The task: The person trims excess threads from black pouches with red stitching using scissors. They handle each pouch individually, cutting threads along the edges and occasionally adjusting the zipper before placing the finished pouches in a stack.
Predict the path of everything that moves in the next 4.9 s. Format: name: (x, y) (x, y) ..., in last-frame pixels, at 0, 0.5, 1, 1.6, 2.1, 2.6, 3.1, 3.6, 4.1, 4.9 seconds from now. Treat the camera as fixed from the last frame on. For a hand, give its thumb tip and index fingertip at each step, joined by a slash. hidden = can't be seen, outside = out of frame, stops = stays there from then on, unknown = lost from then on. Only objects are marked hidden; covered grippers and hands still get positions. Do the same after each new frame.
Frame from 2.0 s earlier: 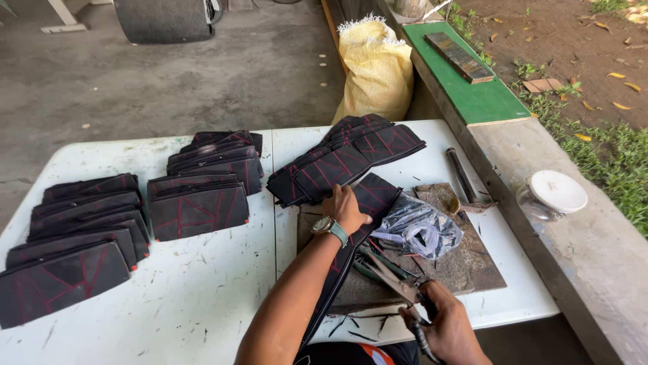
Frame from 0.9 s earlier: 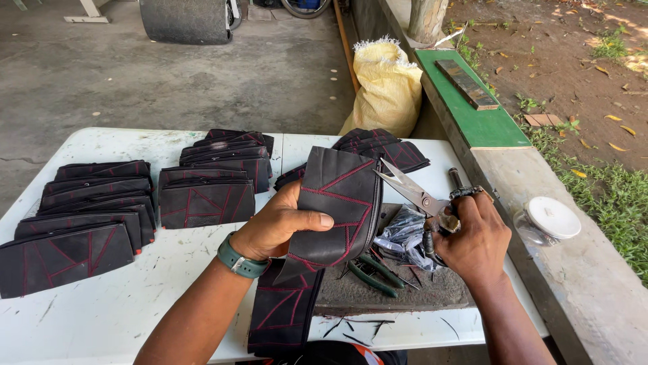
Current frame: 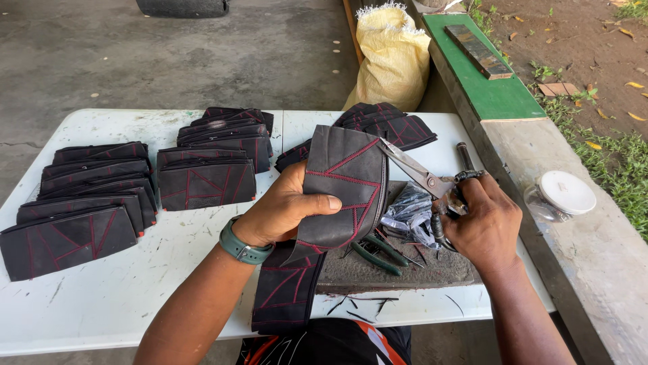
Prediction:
black pouch with red stitching and orange lining: (324, 218) (324, 212) (309, 154) (312, 252) (320, 250) (319, 251) (320, 249) (316, 252) (317, 250) (329, 248)
large metal scissors with black handles: (437, 187) (452, 191) (506, 242) (497, 247) (497, 247) (497, 247) (497, 247) (497, 247) (497, 247) (509, 239)
left hand: (335, 205)/(352, 179) (335, 194)/(348, 167) (280, 165)/(264, 114) (282, 254)/(268, 227) (309, 258)/(312, 245) (324, 262)/(321, 261) (327, 267)/(323, 264) (328, 270)/(325, 267) (328, 268)/(325, 262) (350, 175)/(348, 178)
right hand: (446, 199)/(460, 196) (449, 202)/(470, 207) (506, 270)/(522, 254) (506, 256)/(514, 245) (423, 225)/(420, 217) (415, 228)/(414, 224) (421, 221)/(425, 217) (423, 215)/(417, 211) (516, 248)/(518, 232) (513, 251)/(531, 245)

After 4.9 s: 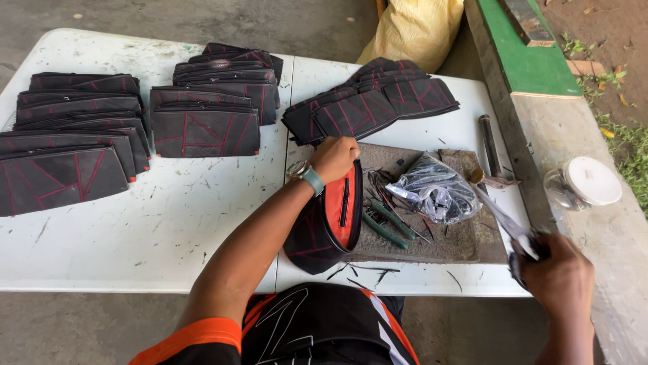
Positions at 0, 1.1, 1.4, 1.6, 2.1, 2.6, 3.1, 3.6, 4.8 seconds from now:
black pouch with red stitching and orange lining: (329, 223) (331, 227) (328, 229) (327, 229) (314, 222) (309, 224) (319, 228) (329, 226) (330, 238)
large metal scissors with black handles: (518, 233) (413, 189) (410, 187) (408, 186) (493, 213) (500, 239) stops
small metal zipper slider: hidden hidden hidden hidden hidden hidden hidden (406, 214) (356, 229)
left hand: (359, 148)/(357, 152) (355, 162)/(349, 167) (361, 162)/(354, 167) (363, 162)/(355, 167) (333, 133)/(329, 136) (266, 200)/(258, 194) (282, 220)/(284, 197) (325, 205)/(326, 202) (344, 228)/(343, 227)
right hand: (517, 244)/(536, 240) (427, 203)/(437, 185) (427, 201)/(437, 188) (423, 201)/(430, 189) (478, 235)/(502, 230) (496, 265)/(515, 252) (438, 216)/(439, 208) (415, 216)/(412, 203) (372, 217)/(372, 209)

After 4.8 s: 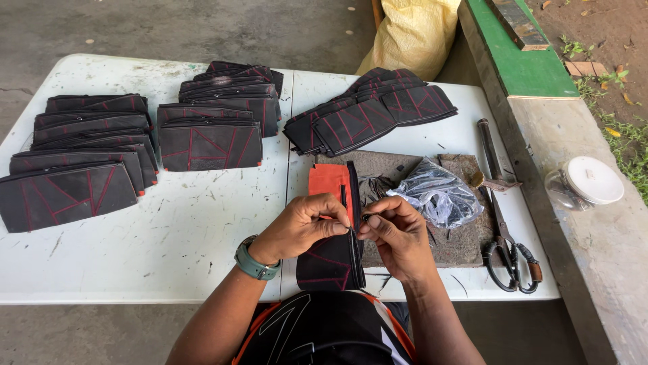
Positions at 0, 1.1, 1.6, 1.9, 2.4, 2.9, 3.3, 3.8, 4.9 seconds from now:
black pouch with red stitching and orange lining: (332, 238) (335, 227) (337, 215) (343, 211) (337, 209) (338, 218) (338, 221) (329, 230) (313, 237)
large metal scissors with black handles: (504, 241) (497, 234) (546, 245) (449, 264) (426, 264) (494, 233) (477, 217) (454, 233) (454, 233)
small metal zipper slider: (358, 229) hidden hidden hidden hidden hidden hidden hidden (345, 207)
left hand: (346, 228)/(345, 227) (313, 236)/(313, 238) (327, 223)/(334, 223) (348, 227)/(347, 227) (347, 229)/(347, 232) (327, 228)/(326, 225) (323, 229)/(315, 226) (332, 227)/(330, 217) (339, 213)/(339, 210)
right hand: (374, 217)/(374, 209) (496, 240)/(510, 234) (536, 255)/(557, 260) (455, 282)/(472, 261) (438, 275)/(460, 252) (472, 253)/(506, 256) (462, 246)/(480, 224) (445, 207)/(447, 206) (354, 218)/(355, 201)

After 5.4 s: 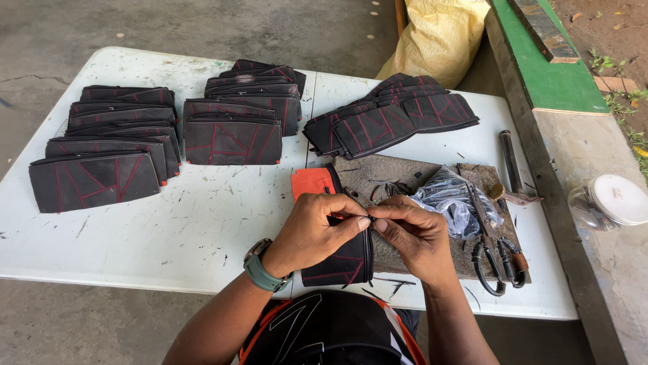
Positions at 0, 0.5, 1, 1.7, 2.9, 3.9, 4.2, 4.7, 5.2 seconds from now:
black pouch with red stitching and orange lining: (339, 241) (341, 242) (342, 246) (264, 214) (236, 219) (381, 277) (381, 275) (382, 281) (382, 284)
small metal zipper slider: (371, 218) (370, 220) (372, 221) (219, 145) hidden (394, 215) (397, 213) (399, 220) (406, 222)
left hand: (367, 223)/(366, 220) (367, 225)/(367, 221) (367, 225)/(369, 221) (206, 148)/(204, 146) (26, 94)/(60, 106) (382, 216)/(385, 215) (384, 218)/(387, 217) (385, 221)/(390, 220) (388, 228)/(394, 223)
right hand: (378, 225)/(372, 213) (377, 226)/(373, 215) (380, 229)/(379, 216) (349, 232)/(355, 183) (388, 231)/(385, 226) (408, 229)/(394, 192) (408, 230)/(393, 193) (408, 230)/(394, 206) (417, 234)/(415, 203)

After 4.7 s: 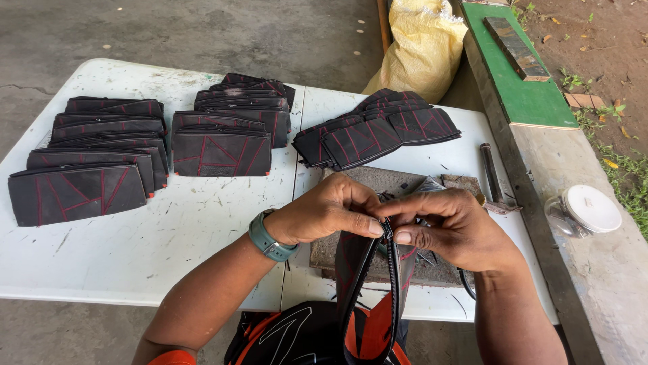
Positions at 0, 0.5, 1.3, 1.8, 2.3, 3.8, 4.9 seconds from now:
black pouch with red stitching and orange lining: (373, 289) (372, 292) (371, 294) (371, 301) (355, 230) (351, 238) (352, 211)
small metal zipper slider: (388, 229) (395, 231) (391, 236) (389, 257) (386, 249) (374, 247) (360, 257)
left hand: (375, 230)/(379, 230) (378, 237)/(383, 232) (376, 240)/(380, 237) (375, 245)/(379, 244) (339, 154)/(342, 154) (355, 170)/(351, 165) (362, 165)/(356, 139)
right hand: (397, 239)/(383, 215) (405, 242)/(403, 213) (403, 243)/(402, 219) (399, 263)/(410, 258) (396, 240)/(426, 219) (382, 240)/(401, 220) (363, 256)/(374, 237)

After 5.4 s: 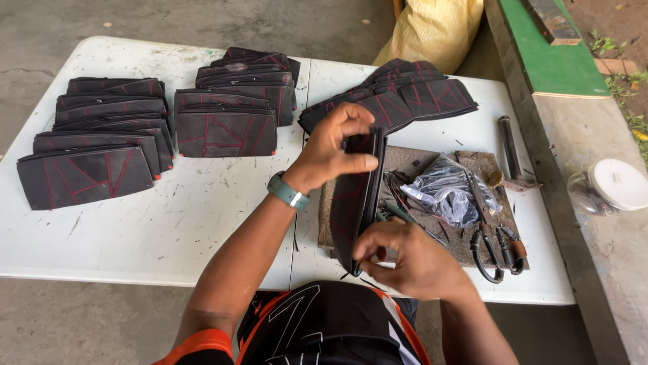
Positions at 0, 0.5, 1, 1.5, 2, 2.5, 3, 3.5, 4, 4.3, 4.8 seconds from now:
black pouch with red stitching and orange lining: (357, 201) (355, 209) (375, 269) (433, 179) (390, 216) (374, 230) (382, 238) (403, 242) (411, 238) (416, 237) (423, 241)
left hand: (374, 164)/(369, 124) (370, 192)/(370, 150) (401, 264)/(391, 238) (445, 252)/(450, 185) (419, 269)/(411, 222) (417, 278)/(416, 238) (390, 253)/(384, 231) (390, 231)/(382, 222) (399, 197)/(398, 210) (404, 211)/(408, 197) (418, 224)/(420, 197)
right hand: (366, 269)/(362, 261) (360, 280)/(356, 275) (411, 277)/(430, 210) (478, 207)/(479, 194) (428, 241)/(413, 239) (418, 248)/(417, 246) (402, 242)/(403, 230) (386, 230)/(387, 224) (411, 220)/(420, 213) (411, 226)/(423, 201) (420, 224)/(425, 211)

